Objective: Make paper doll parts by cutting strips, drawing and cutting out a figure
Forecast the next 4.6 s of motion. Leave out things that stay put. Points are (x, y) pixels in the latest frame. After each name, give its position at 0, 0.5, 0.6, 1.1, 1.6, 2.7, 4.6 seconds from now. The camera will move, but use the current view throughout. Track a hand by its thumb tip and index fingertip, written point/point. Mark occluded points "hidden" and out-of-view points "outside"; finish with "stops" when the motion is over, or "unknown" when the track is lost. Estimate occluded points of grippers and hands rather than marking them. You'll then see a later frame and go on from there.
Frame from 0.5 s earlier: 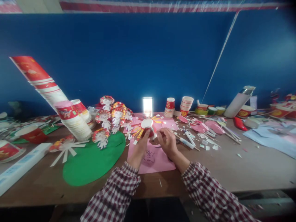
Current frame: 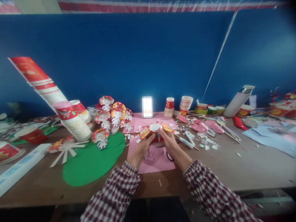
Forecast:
left hand: (156, 133)/(156, 131) (152, 133)/(152, 131) (152, 133)/(152, 130) (154, 133)/(153, 130) (153, 133)/(152, 132) (155, 132)/(155, 134) (154, 134)/(152, 139)
right hand: (159, 128)/(155, 129) (156, 132)/(154, 133) stops

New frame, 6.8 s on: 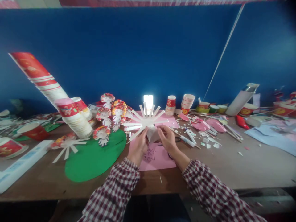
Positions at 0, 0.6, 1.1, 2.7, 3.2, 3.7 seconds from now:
paper cup cut into radiating strips: (148, 122) (153, 124) (152, 125) stops
right hand: (158, 129)/(156, 128) (157, 129)/(154, 130) (153, 132)/(152, 134) (151, 136)/(152, 138) (151, 139)/(152, 138) (151, 137)/(151, 136)

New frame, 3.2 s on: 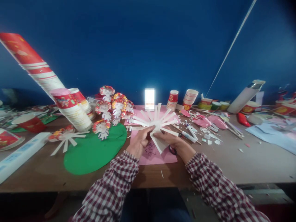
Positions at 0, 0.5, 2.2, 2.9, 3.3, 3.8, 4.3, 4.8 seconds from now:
paper cup cut into radiating strips: (156, 123) (154, 121) (153, 124) (150, 123) (142, 121) (141, 121) (149, 119) (155, 120)
wide piece of paper cup wall: (160, 143) (159, 142) (162, 142) (156, 142) (155, 140) (159, 133) (160, 132) (160, 136)
left hand: (156, 125)/(157, 126) (156, 124)/(157, 126) (159, 127)/(155, 127) (156, 123)/(154, 125) (149, 121)/(147, 125) (146, 122)/(146, 122) (151, 123)/(149, 123) (157, 124)/(155, 126)
right hand: (153, 134)/(154, 133) (152, 132)/(152, 131) (159, 134)/(156, 132) (152, 130)/(154, 137) (151, 132)/(155, 138) (160, 123)/(157, 123) (164, 121)/(162, 120) (158, 124)/(156, 127)

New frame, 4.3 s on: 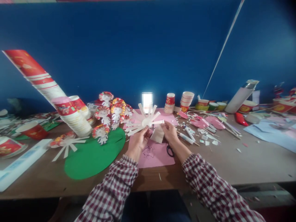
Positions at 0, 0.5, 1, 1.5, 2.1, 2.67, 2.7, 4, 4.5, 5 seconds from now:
paper cup cut into radiating strips: (147, 122) (153, 123) (153, 122) (153, 122) (153, 123) (153, 122) (153, 122) (152, 124) (143, 121) (130, 118)
left hand: (148, 127)/(146, 126) (154, 127)/(152, 129) stops
right hand: (161, 124)/(160, 122) (155, 127)/(153, 130) (155, 126)/(155, 130) (155, 126)/(155, 130) (154, 127)/(155, 131) (155, 126)/(156, 131) (155, 127)/(156, 131) (154, 127)/(155, 133) (159, 123)/(157, 126) (162, 129)/(162, 126)

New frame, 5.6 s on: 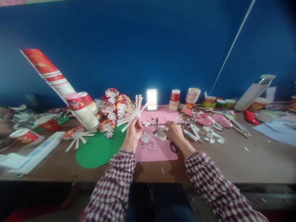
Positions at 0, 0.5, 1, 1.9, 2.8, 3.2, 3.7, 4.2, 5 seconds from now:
paper cup cut into radiating strips: (135, 115) (137, 115) (143, 117) (155, 119) (161, 118) (162, 117) (164, 121) (166, 120) (165, 123)
left hand: (137, 117)/(136, 118) (140, 117)/(139, 119) (145, 119)/(143, 120) (157, 124)/(156, 126) unknown
right hand: (164, 130)/(164, 125) (168, 128)/(164, 124) (157, 132)/(155, 130) (158, 123)/(156, 126) (164, 121)/(164, 124) stops

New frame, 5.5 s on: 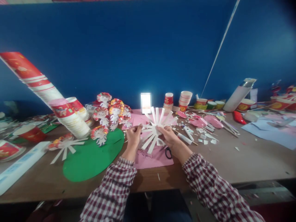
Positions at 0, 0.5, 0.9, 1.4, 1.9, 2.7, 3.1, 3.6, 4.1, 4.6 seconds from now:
paper cup cut into radiating strips: (157, 129) (158, 130) (154, 136) (156, 134) (155, 137) (155, 135) (159, 127) (161, 124) (156, 125) (149, 124)
left hand: (142, 124)/(142, 130) (140, 120)/(137, 121) (140, 122)/(139, 128) (145, 126)/(143, 131) (139, 121)/(140, 128) (136, 120)/(138, 125) (137, 120)/(144, 124) (135, 120)/(143, 123) (155, 130)/(155, 129) (150, 127)/(150, 129)
right hand: (156, 126)/(155, 130) (156, 127)/(156, 131) (151, 135)/(154, 137) (153, 133)/(155, 136) (152, 137)/(153, 137) (153, 133)/(154, 134) (157, 125)/(159, 127) (162, 122)/(162, 124) (157, 124)/(156, 127) (151, 131)/(150, 130)

